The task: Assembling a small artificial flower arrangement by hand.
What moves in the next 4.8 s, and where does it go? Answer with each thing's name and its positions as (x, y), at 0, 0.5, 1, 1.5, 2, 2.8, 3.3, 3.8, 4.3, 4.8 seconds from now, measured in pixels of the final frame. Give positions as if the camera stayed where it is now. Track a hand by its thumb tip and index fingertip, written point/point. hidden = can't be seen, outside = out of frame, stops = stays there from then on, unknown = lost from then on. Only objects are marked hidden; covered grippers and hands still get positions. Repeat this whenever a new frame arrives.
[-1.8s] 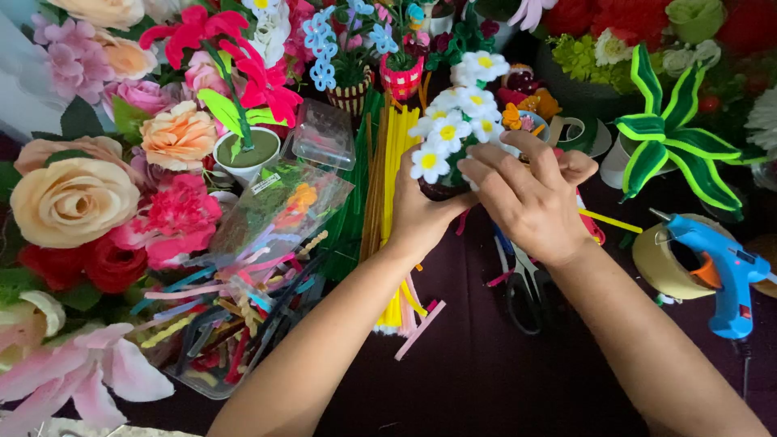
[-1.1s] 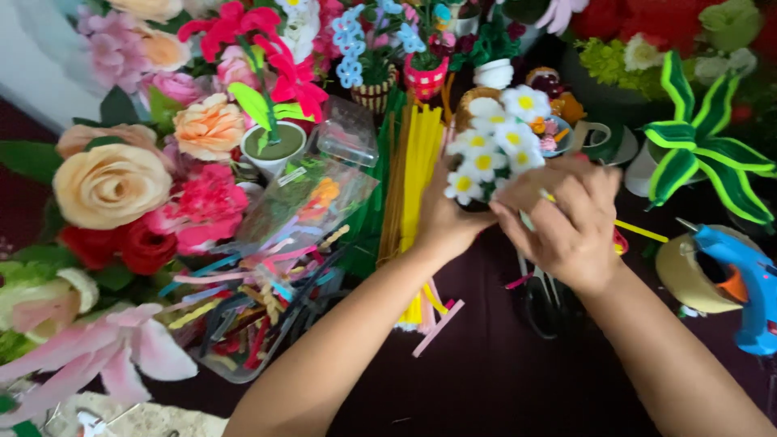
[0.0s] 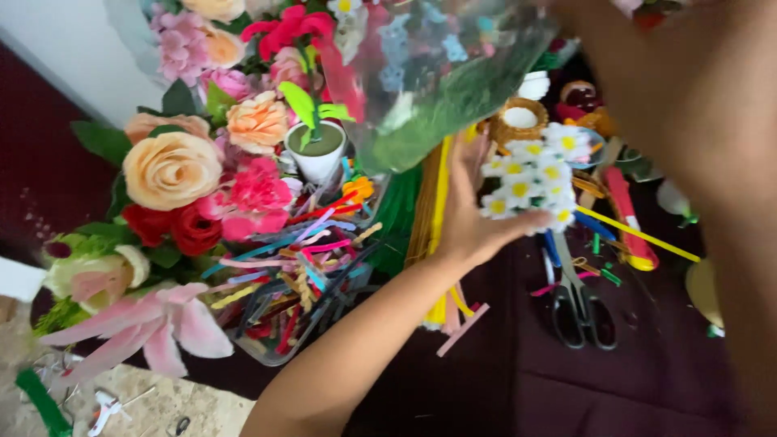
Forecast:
white daisy arrangement in brown pot: (534, 182) (558, 198) stops
clear plastic bag of green moss: (378, 152) (454, 62) (503, 77) (526, 118) (519, 131) (500, 135) (501, 138) (502, 140) (491, 134) (493, 123)
left hand: (529, 216)/(466, 132) (434, 132)/(423, 108) (460, 102)/(442, 91) (482, 136)/(453, 115) (500, 133)/(499, 130) (497, 138)/(488, 125) (486, 125)/(489, 120) (478, 120)/(479, 101) (470, 112)/(478, 102) (494, 144)/(484, 78)

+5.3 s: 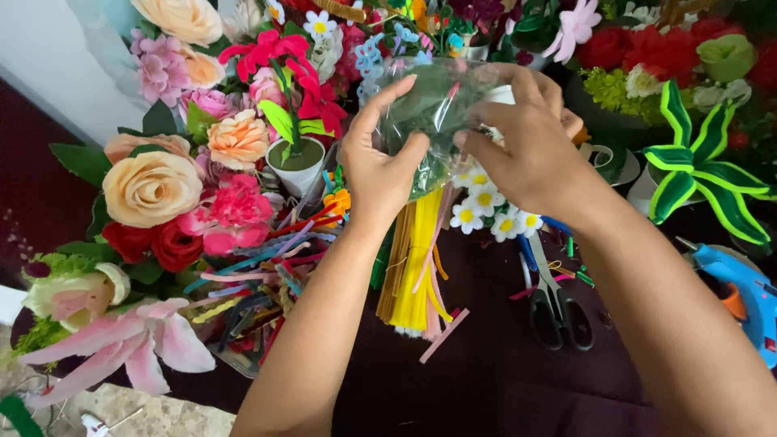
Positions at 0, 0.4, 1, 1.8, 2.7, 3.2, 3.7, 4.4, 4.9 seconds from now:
white daisy arrangement in brown pot: (494, 204) (494, 204) (494, 204) (494, 204) (494, 204) (513, 185) (512, 136) (518, 145) (504, 122)
clear plastic bag of green moss: (431, 124) (397, 127) (379, 162) (379, 179) stops
tuft of green moss: (471, 106) (471, 99) (566, 72) (582, 170) (510, 273) (504, 252) (520, 209) (532, 205) (540, 202)
left hand: (418, 138)/(411, 85) (390, 138)/(381, 92) (392, 169)/(382, 140) (557, 162)/(561, 136) (475, 261)/(452, 206) (490, 240)/(462, 184) (512, 190)/(464, 135) (513, 195)/(510, 165) (488, 172)/(487, 144)
right hand: (457, 137)/(461, 148) (494, 112)/(497, 119) (594, 73)/(590, 84) (584, 185)/(576, 183) (515, 273)/(508, 269) (509, 226)/(511, 224) (517, 189)/(521, 167) (515, 184)/(520, 170) (547, 193)/(542, 182)

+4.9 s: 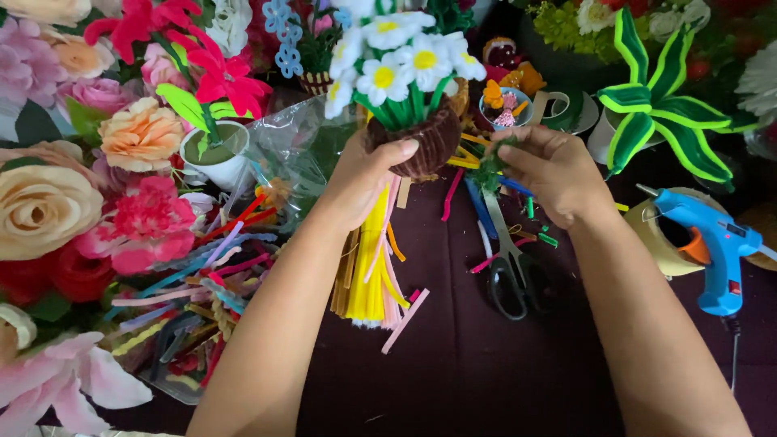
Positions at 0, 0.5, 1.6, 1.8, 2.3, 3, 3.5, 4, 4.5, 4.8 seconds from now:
white daisy arrangement in brown pot: (407, 85) (427, 101) (393, 113) (401, 114) (400, 111) (396, 108) (370, 97) (385, 97) (401, 110) (416, 117)
tuft of green moss: (488, 168) (444, 221) stops
left hand: (425, 142)/(424, 107) (443, 167)/(443, 131) (466, 187)/(430, 132) (472, 189)/(437, 133) (469, 187)/(434, 131) (466, 177)/(428, 130) (448, 156)/(405, 122) (444, 160)/(401, 125) (465, 176)/(427, 130) (470, 182)/(436, 128)
right hand: (499, 155)/(494, 143) (455, 176)/(460, 134) (462, 174)/(461, 178) (465, 171)/(461, 174) (468, 168)/(457, 172) (469, 162)/(467, 161) (464, 165)/(459, 154) (446, 171)/(451, 163) (457, 169)/(458, 167) (459, 169)/(462, 179)

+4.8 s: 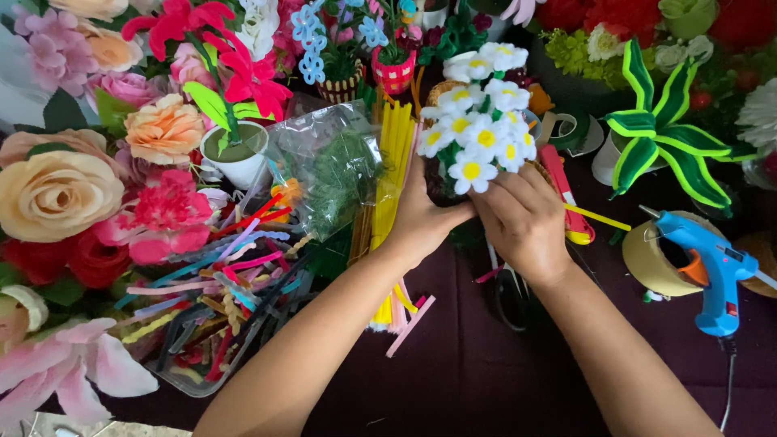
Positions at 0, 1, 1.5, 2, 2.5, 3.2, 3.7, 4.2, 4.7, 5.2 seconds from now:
white daisy arrangement in brown pot: (475, 127) (467, 125) (458, 121) (467, 125) (465, 126) (461, 126) (462, 125) (436, 110) (444, 108) (441, 106)
tuft of green moss: (463, 233) (463, 233) (463, 233) (463, 233) (463, 233) (463, 233) (463, 233) (454, 224) (489, 188) (476, 183)
left hand: (485, 195)/(454, 142) (441, 162)/(436, 134) (438, 154)/(428, 127) (437, 160)/(437, 128) (438, 162)/(438, 133) (433, 151)/(435, 130) (440, 159)/(436, 132) (436, 151)/(420, 125) (443, 151)/(444, 153) (443, 143)/(445, 150)
right hand: (474, 182)/(476, 192) (484, 185)/(481, 185) (473, 187)/(477, 175) (465, 182)/(476, 171) (493, 171)/(495, 173) (465, 191)/(477, 173) (464, 186)/(455, 171) (456, 227)/(469, 214) (484, 181)/(481, 181) (466, 197)/(471, 185)

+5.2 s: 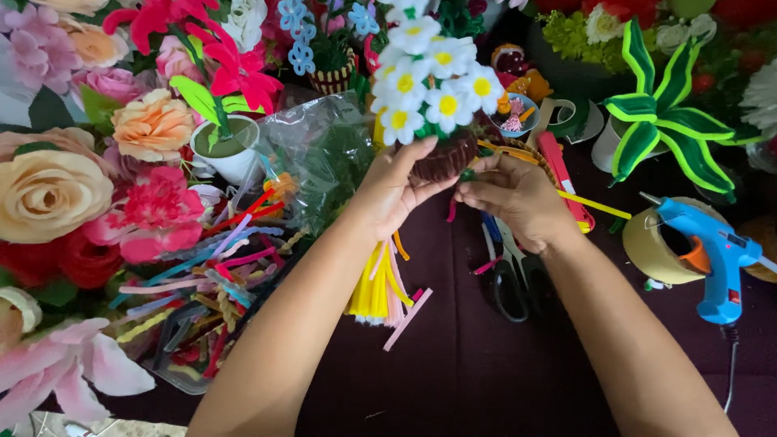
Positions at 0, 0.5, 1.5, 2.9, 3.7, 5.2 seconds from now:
white daisy arrangement in brown pot: (433, 95) (431, 91) (429, 89) (461, 118) (459, 120) (434, 116)
tuft of green moss: (471, 174) (484, 155) (456, 189) hidden hidden hidden
left hand: (436, 133)/(439, 140) (432, 134)/(436, 137) (424, 128)/(424, 122) (440, 154)/(440, 129) (435, 162)/(431, 141) (445, 166)/(435, 155)
right hand: (462, 188)/(467, 175) (495, 157)/(497, 148) (476, 204)/(472, 189) (484, 171)/(495, 174) (471, 173)/(469, 171) (497, 165)/(478, 163)

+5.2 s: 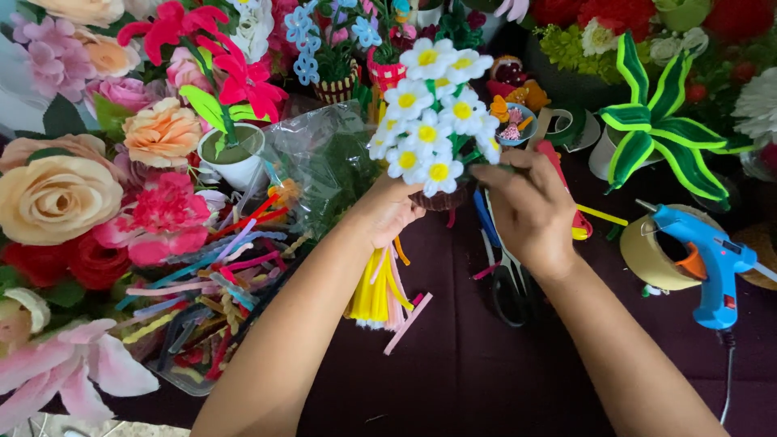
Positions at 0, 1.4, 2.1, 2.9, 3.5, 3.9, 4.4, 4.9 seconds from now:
white daisy arrangement in brown pot: (435, 124) (447, 123) (440, 120) (451, 120) (450, 122) (455, 116) (447, 129) (440, 117)
left hand: (445, 172)/(436, 161) (432, 171)/(436, 170) (443, 173)/(434, 169) (418, 157)/(433, 178) (415, 149)/(429, 172) (419, 155)/(435, 172) (440, 175)/(442, 179) (423, 155)/(423, 165)
right hand: (496, 171)/(477, 169) (479, 179)/(478, 171) (481, 184)/(472, 181) (479, 169)/(488, 165) (456, 191)/(459, 170) (459, 189)/(471, 175) (447, 197)/(466, 183) (452, 204)/(458, 188)

